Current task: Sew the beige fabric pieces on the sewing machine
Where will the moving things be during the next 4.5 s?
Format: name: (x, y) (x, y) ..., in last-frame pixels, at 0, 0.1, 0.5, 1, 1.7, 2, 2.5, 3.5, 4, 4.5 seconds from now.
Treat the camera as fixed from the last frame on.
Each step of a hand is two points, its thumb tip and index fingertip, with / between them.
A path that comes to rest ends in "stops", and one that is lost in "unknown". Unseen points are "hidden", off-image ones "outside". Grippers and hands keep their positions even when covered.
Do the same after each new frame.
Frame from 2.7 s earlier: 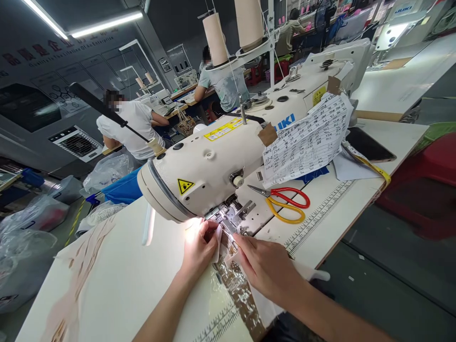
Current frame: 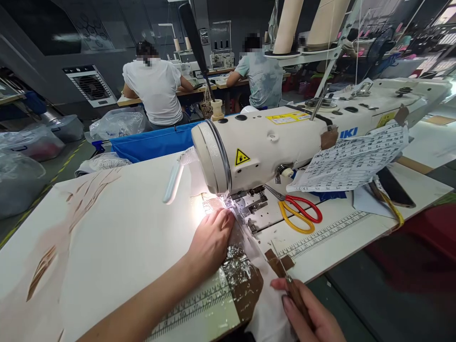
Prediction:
wooden-handled awl: hidden (291, 282) (284, 273) (272, 259) (271, 256) (268, 253) (259, 243) (251, 277) (234, 275) (245, 230)
beige fabric piece: (261, 274) (262, 274) (258, 274) (252, 271) (247, 272) (245, 270) (240, 262) (232, 274) (243, 254) (235, 251)
left hand: (224, 229)/(237, 218) (223, 226)/(236, 217) (221, 226)/(236, 220) (223, 223)/(234, 218) (226, 223)/(237, 221) (227, 223)/(236, 221) (224, 225)/(235, 220) (228, 216)/(228, 216) (226, 210)/(227, 216) (226, 205)/(228, 214)

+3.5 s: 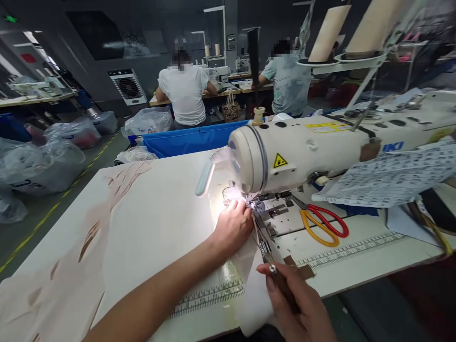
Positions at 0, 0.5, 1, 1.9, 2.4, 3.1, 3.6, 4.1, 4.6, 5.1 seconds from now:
wooden-handled awl: (276, 276) (259, 270) (267, 231) (269, 231) (269, 231) (268, 229) (268, 228) (267, 227) stops
beige fabric piece: (253, 271) (265, 254) (256, 250) (254, 250) (255, 251) (252, 248) (253, 243) (253, 243) (250, 242) (249, 242)
left hand: (249, 216)/(249, 216) (249, 210)/(248, 216) (249, 205)/(249, 214) (250, 206)/(250, 213) (250, 206)/(248, 214) (248, 208)/(247, 213) (252, 208)/(246, 211) (254, 210)/(248, 210) (257, 207)/(246, 210) (257, 208)/(247, 209)
right hand: (268, 279)/(258, 272) (262, 279)/(247, 273) (273, 238)/(263, 229) (276, 236)/(265, 229) (276, 235)/(265, 228) (275, 234)/(265, 228) (275, 235)/(265, 229) (273, 235)/(266, 227) (271, 238)/(266, 234) (271, 237)/(265, 234)

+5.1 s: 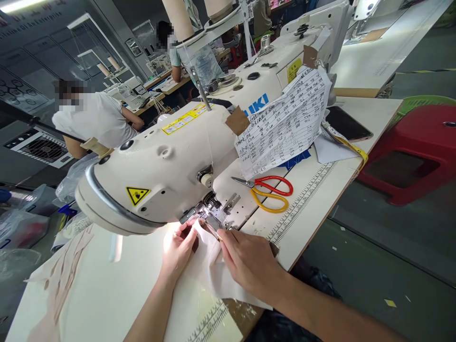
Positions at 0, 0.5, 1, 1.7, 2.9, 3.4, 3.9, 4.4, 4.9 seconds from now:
wooden-handled awl: (216, 236) (216, 234) (221, 238) (266, 292) (244, 280) (234, 271) (222, 267) (225, 274) (255, 261)
beige fabric piece: (207, 263) (207, 262) (212, 265) (235, 290) (232, 281) (224, 270) (214, 268) (217, 266) (219, 257)
left hand: (200, 223)/(199, 225) (200, 225)/(201, 225) (198, 232)/(204, 233) (206, 254)/(212, 233) (219, 267)/(216, 239) (213, 264)/(214, 237) (197, 251)/(203, 232) (210, 260)/(211, 236) (212, 261)/(213, 238)
right hand: (226, 243)/(221, 243) (225, 244)/(220, 241) (233, 249)/(224, 239) (277, 297)/(258, 289) (255, 282)/(238, 272) (244, 275)/(229, 265) (232, 268)/(220, 263) (232, 277)/(224, 271) (250, 264)/(244, 260)

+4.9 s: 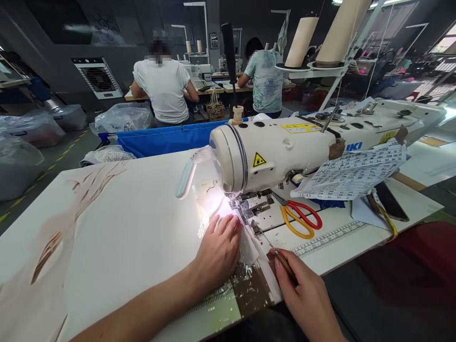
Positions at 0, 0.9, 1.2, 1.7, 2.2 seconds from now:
wooden-handled awl: (282, 261) (285, 263) (284, 260) (256, 262) (245, 250)
beige fabric piece: (246, 242) (240, 229) (233, 221) (214, 203) (213, 202)
left hand: (238, 242)/(242, 225) (239, 243)/(242, 227) (240, 242)/(241, 225) (233, 230)/(234, 227) (233, 229)/(234, 226)
right hand: (278, 261)/(269, 256) (277, 260)/(270, 257) (276, 261)/(272, 245) (252, 256)/(241, 250) (242, 244)/(235, 237)

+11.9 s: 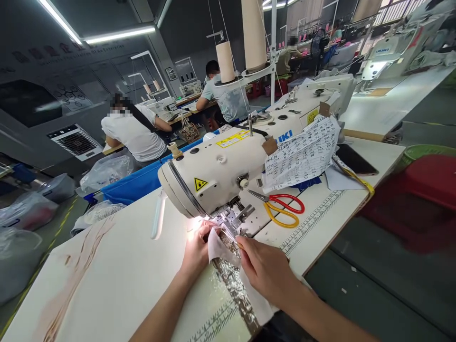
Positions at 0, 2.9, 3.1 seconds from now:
beige fabric piece: (237, 266) (260, 273) (262, 274)
left hand: (220, 229)/(221, 234) (222, 252)/(231, 235) (216, 253)/(228, 235)

